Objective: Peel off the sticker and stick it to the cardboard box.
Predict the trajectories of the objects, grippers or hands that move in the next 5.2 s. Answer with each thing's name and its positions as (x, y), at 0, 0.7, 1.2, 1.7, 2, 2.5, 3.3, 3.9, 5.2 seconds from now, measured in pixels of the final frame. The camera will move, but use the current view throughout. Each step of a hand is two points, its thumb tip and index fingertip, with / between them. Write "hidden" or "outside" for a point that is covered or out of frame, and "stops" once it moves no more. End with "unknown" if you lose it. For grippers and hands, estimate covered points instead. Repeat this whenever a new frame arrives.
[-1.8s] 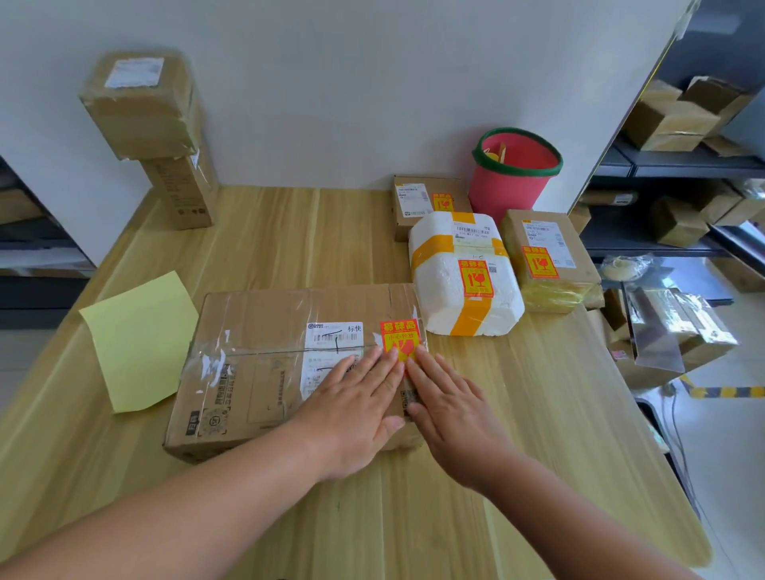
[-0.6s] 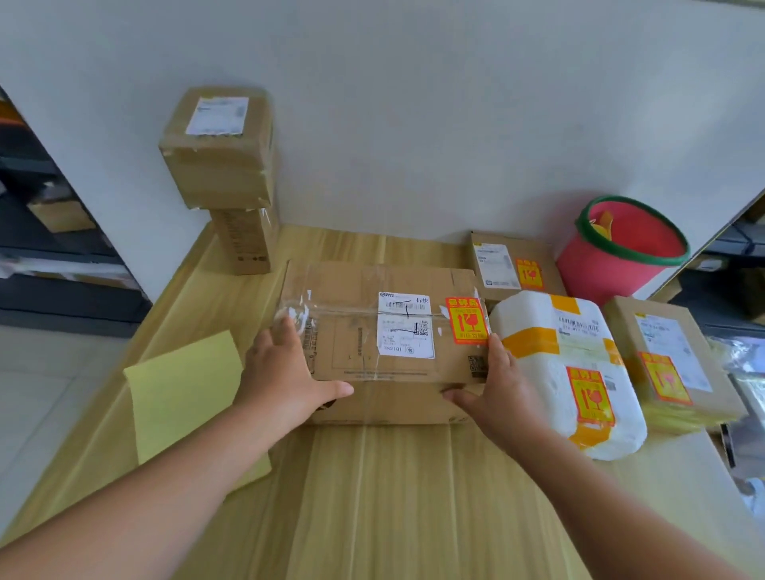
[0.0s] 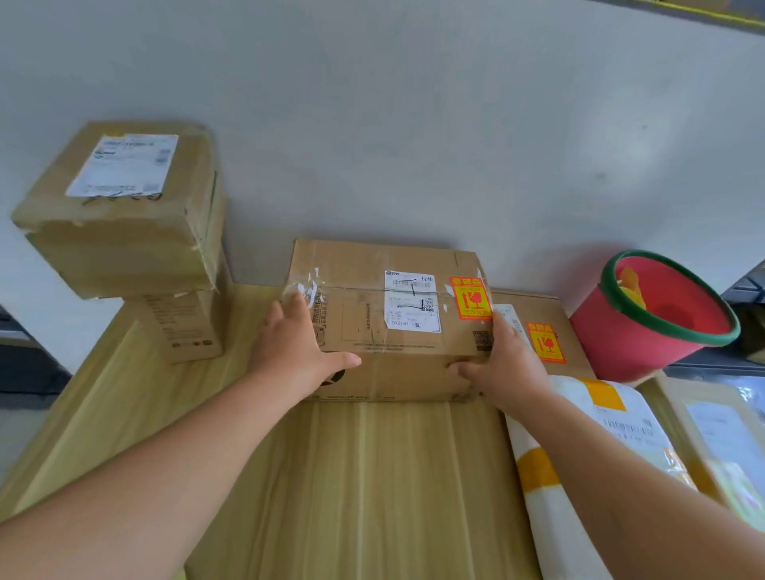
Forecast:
taped cardboard box with handwriting: (126, 206) (126, 206) (135, 199) (126, 248) outside outside outside stops
left hand: (362, 357)/(298, 281) (271, 310)/(232, 252) (27, 191)/outside outside outside outside outside outside outside
right hand: (450, 368)/(483, 317) (304, 320)/(333, 258) (152, 210)/(183, 213) (202, 348)/(197, 311) outside outside outside outside outside

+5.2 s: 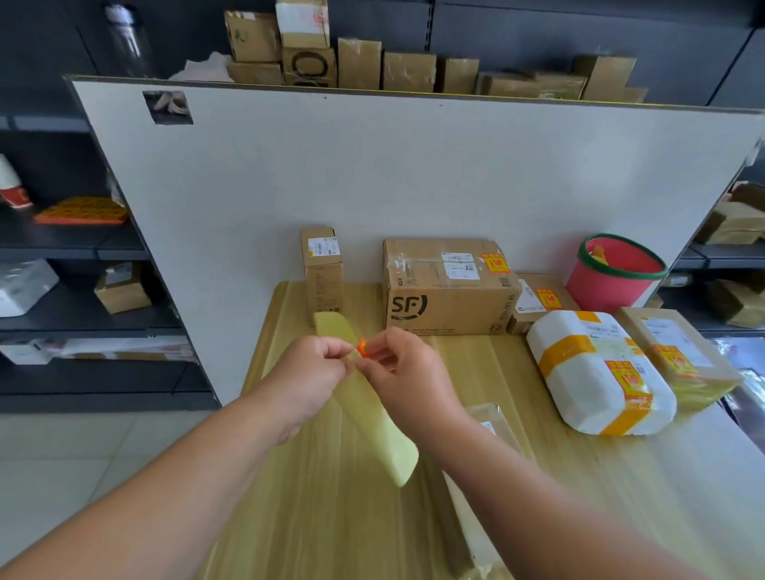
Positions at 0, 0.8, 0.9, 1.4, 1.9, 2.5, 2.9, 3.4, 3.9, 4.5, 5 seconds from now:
yellow sticker backing sheet: (371, 413) (355, 414) (355, 399) (360, 409) (371, 482) (323, 474) stops
red and yellow fragile sticker: (361, 348) (379, 371) (382, 371) (428, 375) (395, 410) (446, 429) (488, 434) (506, 454) (483, 523) stops
red and yellow fragile sticker: hidden hidden hidden (337, 385) (332, 418) (326, 458) stops
left hand: (360, 361)/(371, 359) (359, 379)/(369, 368) (349, 382)/(358, 372) (290, 447)/(292, 434) (357, 431)/(358, 427) (430, 419)/(435, 426) (473, 426)/(480, 431) (483, 445)/(490, 453) (462, 511)/(450, 506) (453, 504)/(443, 504) (476, 547)/(453, 512)
right hand: (357, 358)/(362, 352) (387, 359)/(380, 370) (398, 361)/(386, 369) (451, 366)/(438, 367) (417, 400)/(408, 408) (456, 419)/(443, 419) (504, 442)/(505, 439) (529, 465)/(534, 462) (506, 522)/(514, 523) (502, 518)/(514, 521) (492, 540)/(477, 505)

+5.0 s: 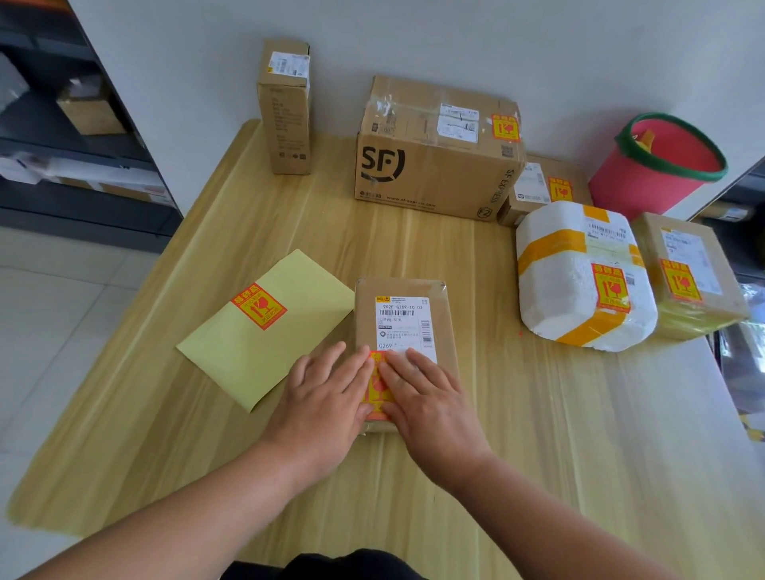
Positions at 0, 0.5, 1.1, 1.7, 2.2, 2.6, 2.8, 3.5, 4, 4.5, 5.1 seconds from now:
taped cardboard box with handwriting: (404, 341) (404, 341) (404, 341) (448, 301) (488, 249) (495, 243) stops
tall narrow cardboard box: (286, 108) (286, 108) (286, 108) (286, 108) (286, 108) (286, 108) (286, 108) (288, 96) (269, 95) (354, 265) (430, 394)
red and yellow fragile sticker: (377, 385) (377, 385) (377, 385) (423, 322) (475, 256) (479, 248) stops
left hand: (365, 405)/(358, 372) (366, 412)/(358, 367) (371, 398)/(353, 371) (417, 343)/(429, 320) (473, 264)/(469, 240) (459, 239)/(438, 205) (397, 187)/(379, 146) (263, 56)/(248, 63) (277, 66)/(251, 73) (370, 280)/(309, 225) (391, 430)/(399, 321)
right hand: (384, 403)/(385, 371) (383, 408)/(388, 372) (395, 424)/(378, 387) (472, 336)/(503, 304) (517, 263)/(529, 250) (496, 235)/(516, 215) (438, 191)/(456, 170) (297, 61)/(312, 80) (275, 50)/(267, 87) (368, 269)/(353, 267) (477, 433)/(532, 356)

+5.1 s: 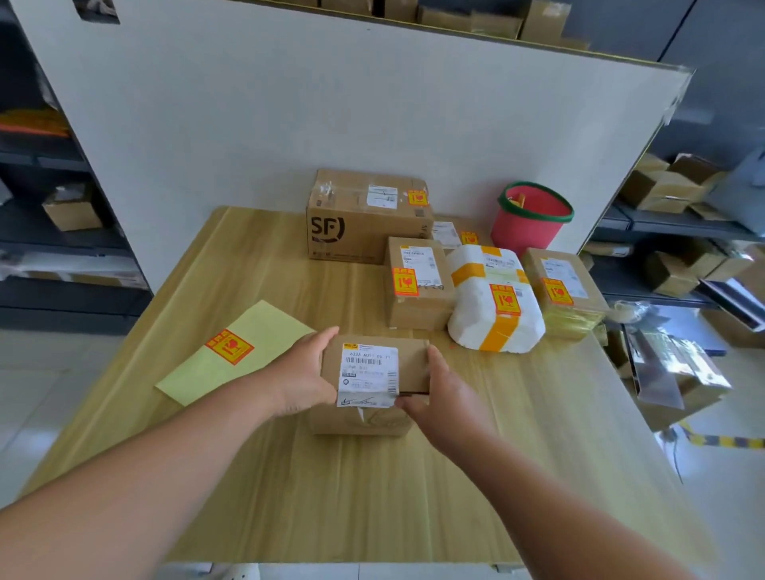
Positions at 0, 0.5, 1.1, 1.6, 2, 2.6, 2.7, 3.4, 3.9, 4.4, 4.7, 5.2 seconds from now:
yellow sticker backing sheet: (233, 353) (233, 353) (233, 353) (229, 351) (208, 348) (198, 340) (203, 339) (234, 320) (228, 362) (242, 367) stops
red and yellow fragile sticker: (228, 347) (228, 347) (228, 347) (225, 341) (217, 321) (240, 306) (244, 303) (272, 285) (293, 281) (332, 281) (367, 299) (375, 314)
left hand: (334, 397)/(337, 323) (250, 353)/(232, 309) (198, 350)/(187, 330) (198, 355)/(199, 352) (198, 326)/(205, 314) (200, 301)/(210, 285) (204, 299)/(212, 284) (192, 304)/(204, 289) (225, 287)/(225, 276) (328, 292)/(318, 287) (347, 291)/(355, 297) (357, 309)/(365, 314)
right hand: (398, 393)/(432, 336) (278, 340)/(309, 292) (203, 377)/(249, 331) (196, 377)/(241, 332) (198, 313)/(207, 313) (209, 283)/(210, 287) (210, 281)/(212, 285) (292, 276)/(280, 276) (305, 267)/(296, 272) (341, 278)/(334, 276) (377, 285)/(370, 287) (380, 315)/(388, 314)

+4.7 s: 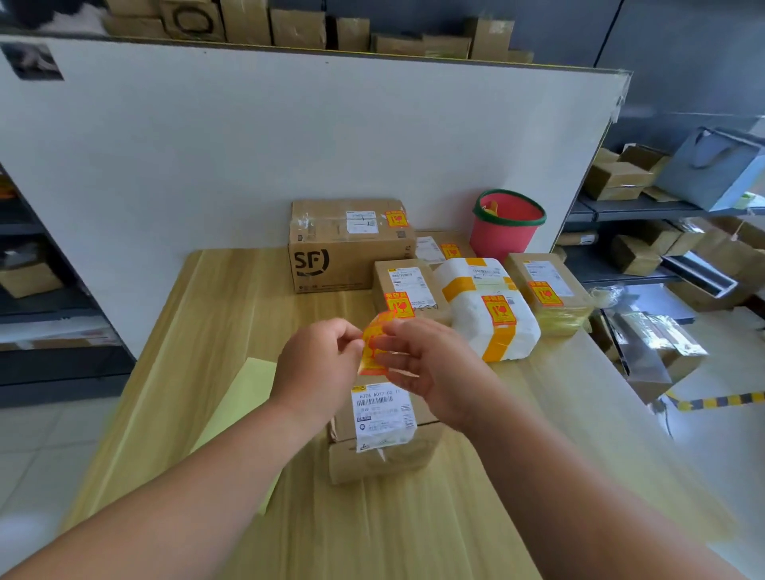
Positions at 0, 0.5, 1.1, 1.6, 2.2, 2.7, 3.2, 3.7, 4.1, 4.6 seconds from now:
tall narrow cardboard box: (382, 431) (382, 431) (382, 431) (391, 423) stops
red and yellow fragile sticker: (378, 343) (392, 358) (441, 364) (430, 383) (426, 390) (427, 392) (432, 399) (428, 393) stops
left hand: (357, 339)/(366, 344) (371, 356)/(379, 360) (405, 364)/(368, 328) (417, 412)/(391, 365) (417, 413)/(393, 366) (418, 413)/(393, 367) (421, 386)/(421, 358) (422, 399)/(408, 356) (431, 410)/(418, 360) (433, 418)/(419, 364)
right hand: (388, 329)/(381, 331) (394, 358)/(402, 356) (451, 366)/(456, 368) (444, 388)/(443, 388) (439, 387)/(440, 386) (438, 385)/(445, 383) (424, 395)/(409, 366) (428, 394)/(420, 361) (433, 405)/(424, 363) (440, 412)/(424, 368)

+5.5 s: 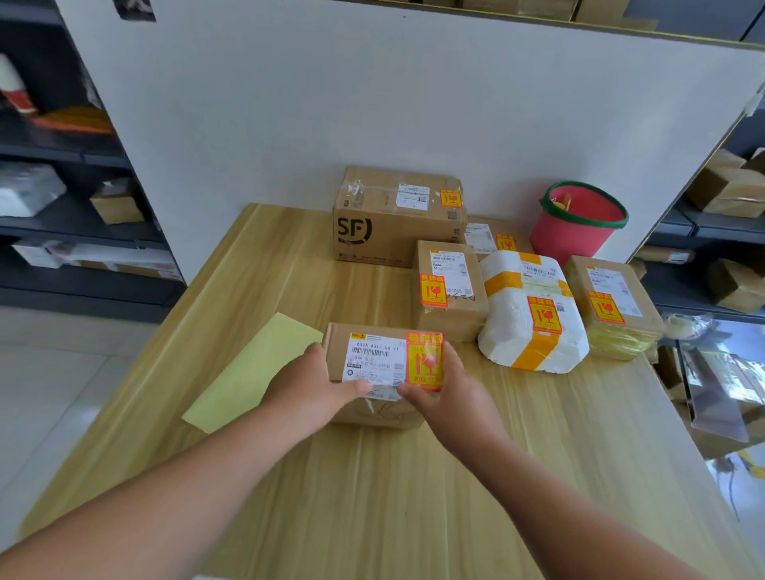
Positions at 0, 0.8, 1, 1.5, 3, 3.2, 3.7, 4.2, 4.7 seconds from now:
tall narrow cardboard box: (382, 373) (363, 224) (369, 229) (378, 226) (377, 239) stops
yellow sticker backing sheet: (251, 371) (251, 371) (251, 371) (251, 371) (330, 418) (342, 407) (368, 391) (478, 334) (547, 281)
red and yellow fragile sticker: (424, 360) (394, 216) (398, 221) (407, 216) stops
left hand: (367, 381)/(334, 367) (351, 225)/(338, 219) (359, 226)/(347, 222) (369, 221)/(352, 218) (315, 422)/(296, 416) (333, 415)/(309, 382) (303, 363)/(309, 339) (428, 262)/(449, 303) (537, 261)/(541, 232)
right hand: (399, 381)/(430, 338) (387, 229)/(402, 204) (398, 230)/(404, 211) (408, 223)/(411, 207) (322, 438)/(334, 386) (340, 398)/(350, 407) (406, 400)/(404, 381) (536, 354)/(536, 343) (608, 274)/(601, 279)

